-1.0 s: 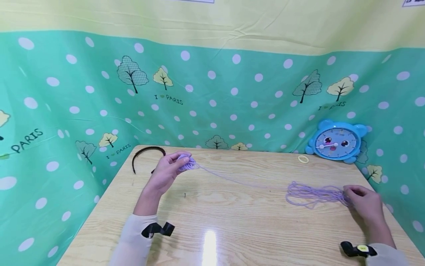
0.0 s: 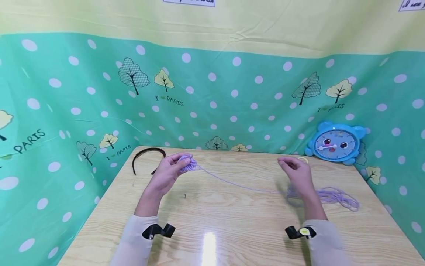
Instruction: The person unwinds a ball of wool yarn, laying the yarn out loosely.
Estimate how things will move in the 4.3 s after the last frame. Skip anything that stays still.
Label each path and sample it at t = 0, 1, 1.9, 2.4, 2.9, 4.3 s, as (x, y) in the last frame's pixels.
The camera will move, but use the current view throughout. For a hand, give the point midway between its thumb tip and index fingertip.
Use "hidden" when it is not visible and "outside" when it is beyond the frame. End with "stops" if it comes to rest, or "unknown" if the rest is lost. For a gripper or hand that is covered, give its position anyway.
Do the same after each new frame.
right hand: (279, 161) (221, 165) (220, 170) (241, 170) (262, 162) (319, 159)

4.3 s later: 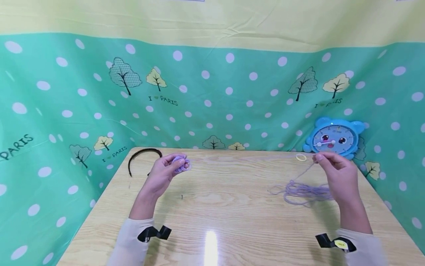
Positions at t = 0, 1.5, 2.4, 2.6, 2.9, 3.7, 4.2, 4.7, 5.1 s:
ball of purple yarn: (182, 163) (177, 163) (174, 162) (173, 162) (172, 162) (177, 163) (180, 164) (181, 164) (183, 166)
left hand: (182, 159) (179, 158) (176, 156) (175, 156) (174, 156) (179, 159) (182, 160) (183, 160) (185, 159)
right hand: (317, 156) (375, 151) (385, 165) (383, 170) (379, 177) (352, 183) (278, 165) (203, 177) (196, 183)

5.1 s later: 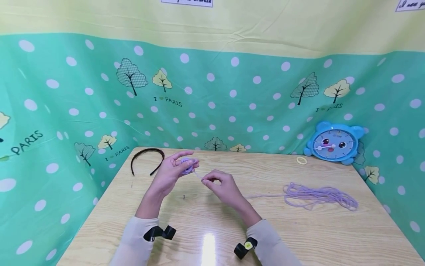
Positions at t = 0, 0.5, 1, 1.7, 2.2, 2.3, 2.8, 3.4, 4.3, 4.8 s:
left hand: (190, 158) (191, 163) (190, 163) (190, 163) (189, 163) (188, 162) (183, 161) (182, 161) stops
right hand: (200, 182) (220, 176) (241, 168) (267, 165) (275, 162) (276, 162) (291, 161) (316, 156) (348, 154) (359, 157)

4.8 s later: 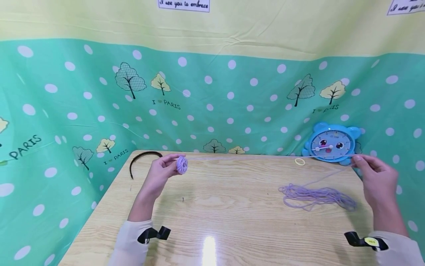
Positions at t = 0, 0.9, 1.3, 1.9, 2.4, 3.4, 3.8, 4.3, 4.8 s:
ball of purple yarn: (182, 165) (184, 167) (182, 161) (176, 160) (173, 160) (178, 162) (179, 163) (181, 163) (183, 164)
left hand: (179, 160) (181, 166) (176, 161) (172, 157) (168, 156) (173, 158) (174, 160) (176, 160) (178, 161)
right hand: (355, 157) (351, 160) (351, 167) (354, 178) (360, 183) (356, 191) (331, 172) (274, 153) (227, 158)

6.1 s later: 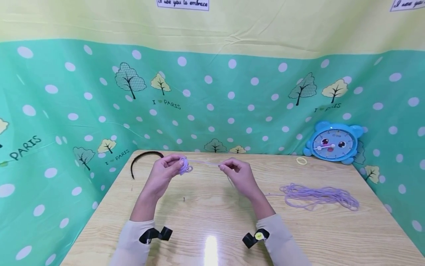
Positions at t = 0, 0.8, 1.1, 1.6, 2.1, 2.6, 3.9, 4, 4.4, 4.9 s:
left hand: (181, 161) (183, 163) (182, 163) (181, 162) (180, 162) (179, 163) (178, 162) (178, 162) (175, 161) (171, 160)
right hand: (218, 168) (241, 160) (255, 158) (272, 156) (289, 154) (306, 153) (359, 153) (362, 153) (374, 154) (380, 157)

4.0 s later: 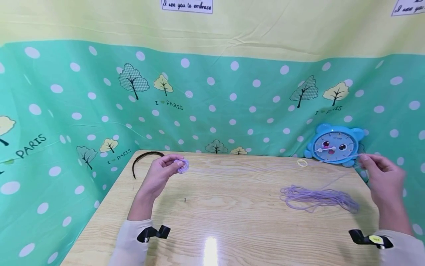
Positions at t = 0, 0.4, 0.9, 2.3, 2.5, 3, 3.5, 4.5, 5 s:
right hand: (363, 155) (375, 157) (380, 159) (350, 189) (345, 180) (282, 158) (221, 166) (217, 174) (242, 164)

